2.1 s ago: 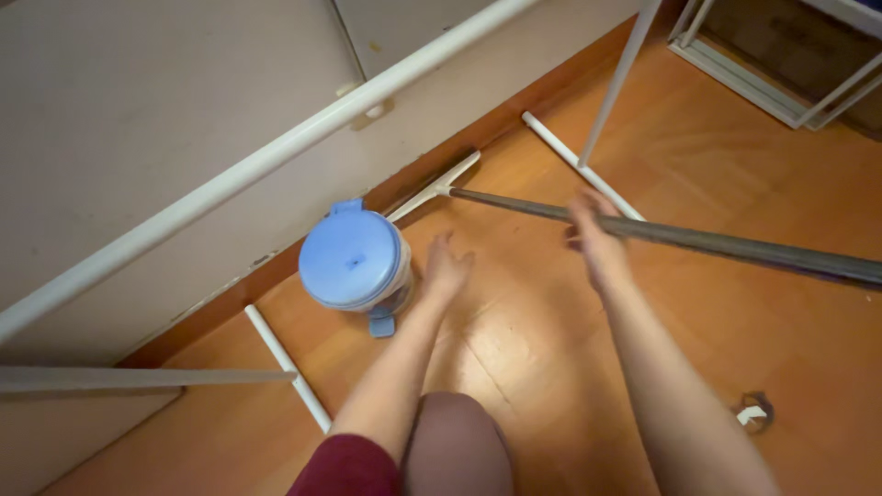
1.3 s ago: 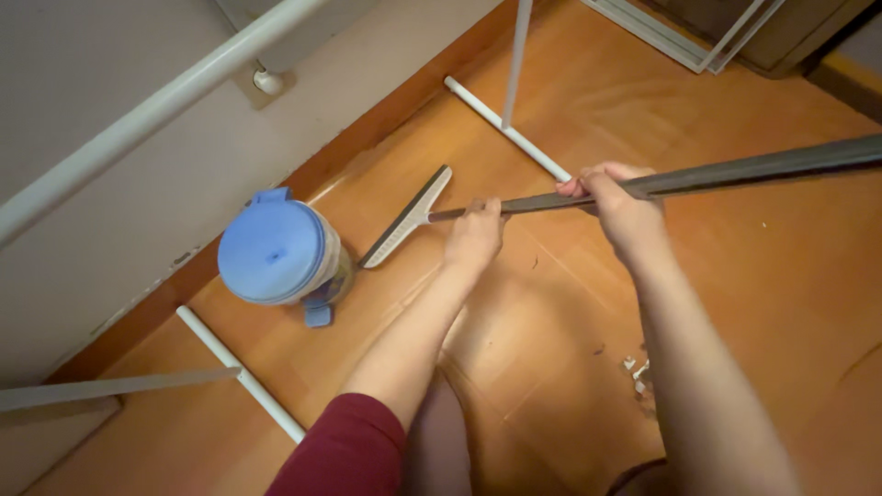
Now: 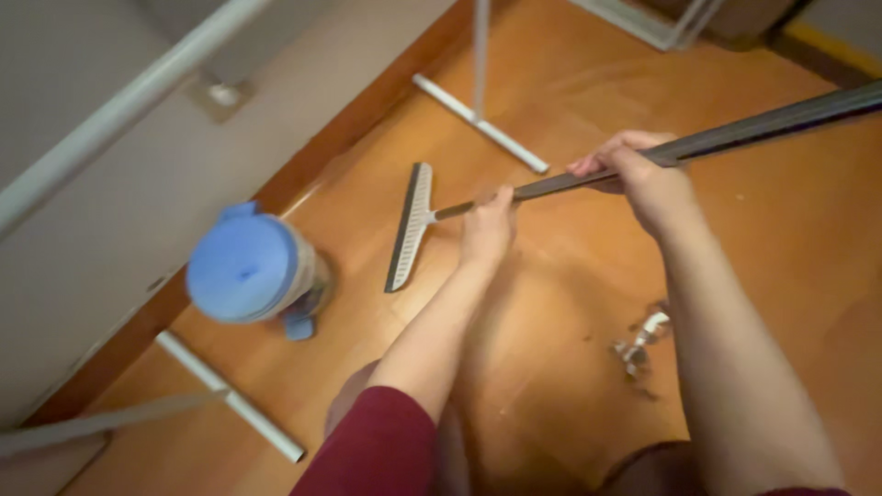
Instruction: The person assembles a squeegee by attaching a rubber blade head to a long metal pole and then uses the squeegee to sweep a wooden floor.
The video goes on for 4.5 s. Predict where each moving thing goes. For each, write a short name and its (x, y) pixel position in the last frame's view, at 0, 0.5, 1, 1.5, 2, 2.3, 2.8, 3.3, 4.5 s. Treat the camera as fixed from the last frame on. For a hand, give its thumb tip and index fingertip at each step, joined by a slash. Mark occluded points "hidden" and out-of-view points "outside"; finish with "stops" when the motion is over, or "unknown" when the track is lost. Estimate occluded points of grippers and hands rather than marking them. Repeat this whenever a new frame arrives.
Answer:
long-handled floor squeegee: (579, 176) (735, 186) (597, 181) (590, 182) (700, 174) (851, 185) outside (674, 172) (635, 194)
left hand: (511, 202)/(509, 198) (653, 218)/(652, 207) (454, 169)/(458, 159) (446, 164)/(449, 153) (587, 185)/(582, 184) (696, 233)/(682, 220) (736, 231)/(729, 212) (529, 211)/(523, 201) (553, 193)/(561, 182)
right hand: (606, 151)/(593, 165) (840, 130)/(825, 147) (558, 157)/(545, 161) (543, 157)/(530, 160) (747, 153)/(725, 161) outside/(869, 168) outside (657, 163)/(654, 158) (842, 205)/(793, 207)

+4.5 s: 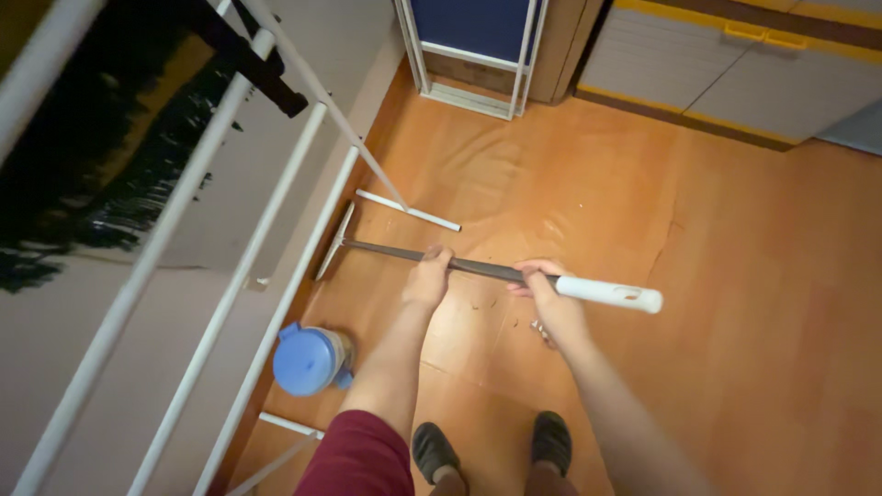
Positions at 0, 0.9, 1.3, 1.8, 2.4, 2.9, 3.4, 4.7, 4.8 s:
long-handled floor squeegee: (475, 267) (664, 326) (719, 386) (654, 395) (562, 414) (427, 367) (495, 352) (617, 383) (621, 394)
pile of dust and paper scraps: (540, 331) (540, 331) (648, 363) (613, 443) (521, 324) stops
left hand: (449, 266)/(452, 259) (616, 316)/(623, 310) (676, 373)/(672, 363) (534, 377)/(537, 360) (436, 376)/(438, 361) (436, 369)/(421, 329) (485, 347)/(476, 342) (598, 370)/(604, 363) (603, 385)/(610, 380)
right hand: (531, 270)/(521, 271) (749, 340)/(730, 336) (813, 414)/(796, 411) (663, 375)/(666, 384) (564, 376)/(583, 391) (448, 361)/(447, 367) (513, 357)/(508, 355) (641, 425)/(643, 413) (648, 439)/(650, 430)

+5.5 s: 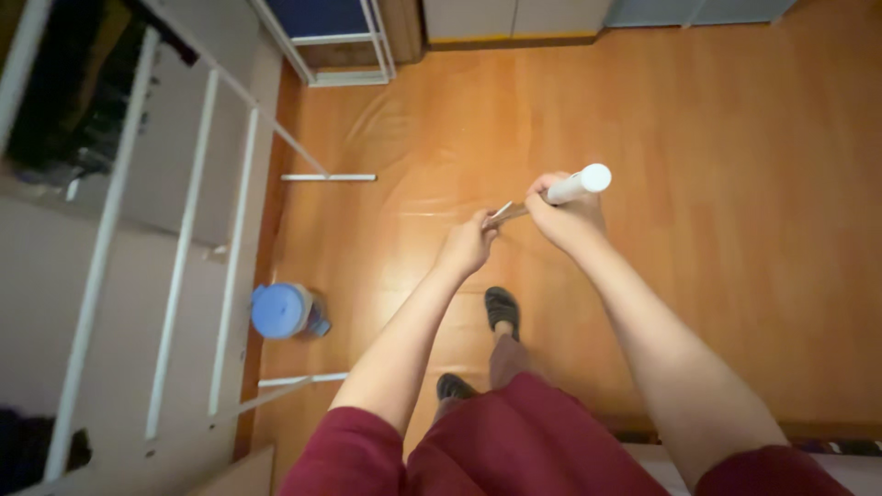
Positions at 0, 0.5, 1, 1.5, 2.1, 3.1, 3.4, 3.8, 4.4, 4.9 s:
long-handled floor squeegee: (515, 211) (358, 338) (324, 403) outside outside outside outside outside outside outside
beige door with lever handle: (241, 477) (241, 477) (241, 477) (241, 477) outside outside outside outside outside outside
left hand: (495, 231)/(492, 214) (373, 334)/(361, 311) (321, 436)/(300, 419) outside outside outside outside outside outside outside
right hand: (533, 195)/(535, 198) (345, 336)/(349, 330) (316, 417)/(313, 400) outside outside outside outside outside outside outside

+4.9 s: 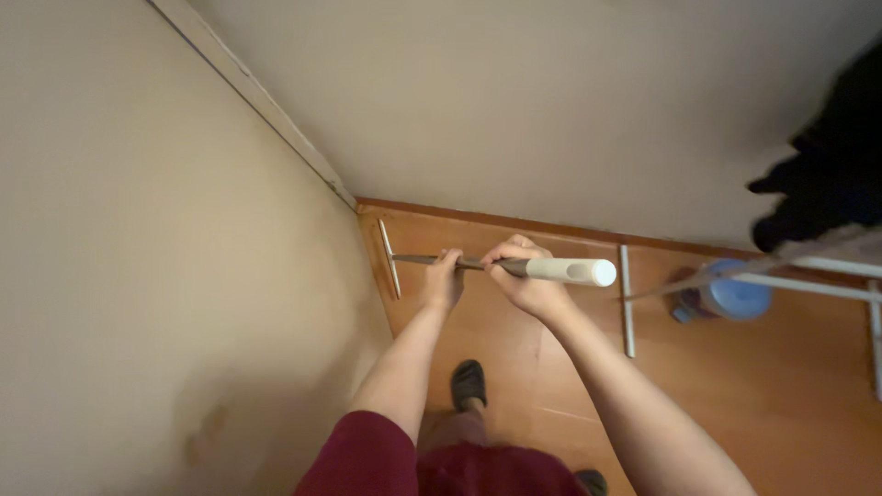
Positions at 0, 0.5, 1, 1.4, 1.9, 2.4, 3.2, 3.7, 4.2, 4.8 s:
long-handled floor squeegee: (471, 263) (408, 214) (409, 189) (461, 217) (589, 280) (686, 389) (637, 334) (642, 314) (703, 337) (690, 318)
stringy clump of hair and dust: hidden hidden hidden hidden hidden hidden (643, 273) (643, 273) (673, 294) hidden
left hand: (461, 263)/(463, 254) (401, 227)/(400, 223) (399, 201)/(401, 196) (438, 225)/(448, 220) (552, 274)/(566, 273) (643, 362)/(649, 366) (632, 312)/(623, 313) (632, 300)/(620, 304) (670, 335)/(668, 335) (669, 300)/(665, 304)
right hand: (492, 267)/(490, 264) (409, 202)/(408, 203) (417, 166)/(416, 171) (479, 203)/(478, 204) (625, 274)/(621, 276) (732, 405)/(725, 407) (654, 352)/(652, 353) (672, 318)/(665, 326) (763, 340)/(745, 350) (725, 332)/(716, 333)

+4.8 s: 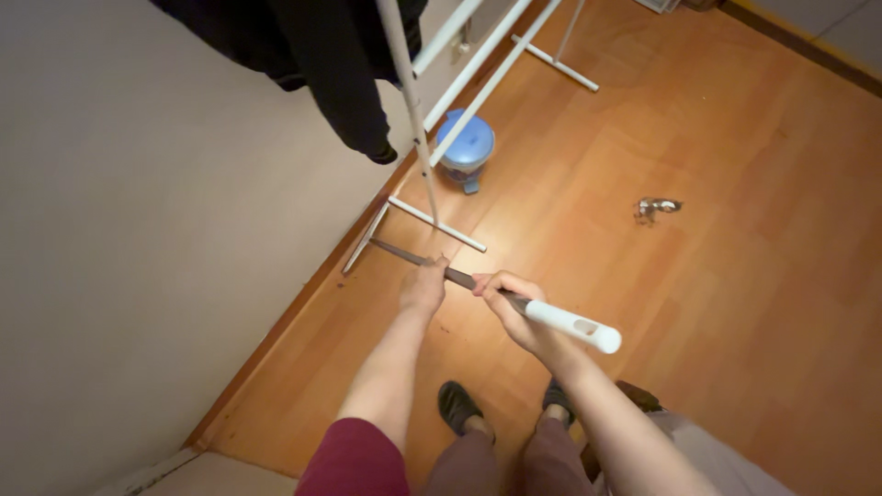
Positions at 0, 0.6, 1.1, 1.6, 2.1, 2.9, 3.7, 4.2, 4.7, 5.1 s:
long-handled floor squeegee: (463, 280) (492, 267) (538, 290) (582, 316) (429, 392) (474, 375) (827, 269) (853, 253) (750, 256) (626, 282)
stringy clump of hair and dust: hidden hidden (498, 323) (498, 323) (498, 323) (498, 323) (728, 264) (810, 246) (596, 260) (596, 260)
left hand: (441, 267)/(443, 268) (460, 263)/(463, 262) (509, 286)/(511, 286) (555, 325)/(555, 316) (413, 392)/(412, 383) (458, 384)/(453, 379) (766, 276)/(759, 273) (802, 264)/(792, 254) (604, 285)/(596, 273) (572, 323)/(552, 281)
right hand: (485, 291)/(483, 299) (523, 268)/(518, 279) (572, 289)/(565, 296) (614, 309)/(609, 316) (444, 404)/(445, 408) (498, 376)/(497, 376) outside outside (740, 229)/(739, 238) (623, 237)/(636, 263)

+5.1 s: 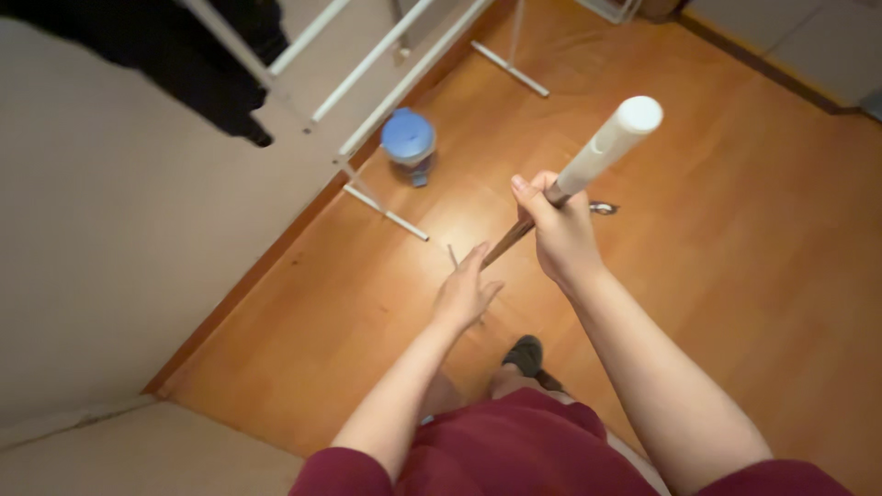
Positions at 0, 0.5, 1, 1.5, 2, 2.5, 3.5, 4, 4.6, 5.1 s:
long-handled floor squeegee: (521, 229) (372, 287) (459, 278) (661, 268) (745, 220) (753, 196) (812, 155) (802, 127) (741, 152) (560, 180)
stringy clump of hair and dust: (565, 245) (565, 245) (565, 245) (565, 245) (666, 213) (674, 185) hidden hidden hidden hidden
left hand: (499, 283)/(483, 242) (369, 288)/(372, 283) (449, 281)/(448, 279) (638, 272)/(631, 270) (721, 233)/(716, 227) (722, 213)/(722, 207) (755, 166)/(754, 156) (694, 165)/(689, 159) (641, 179)/(635, 173) (484, 225)/(479, 219)
right hand: (518, 185)/(530, 211) (376, 283)/(380, 295) (475, 268)/(470, 281) (703, 253)/(716, 270) (789, 201)/(796, 216) (791, 172)/(803, 185) (862, 128)/(866, 137) (786, 118)/(791, 125) (728, 148)/(737, 155) (553, 197)/(554, 193)

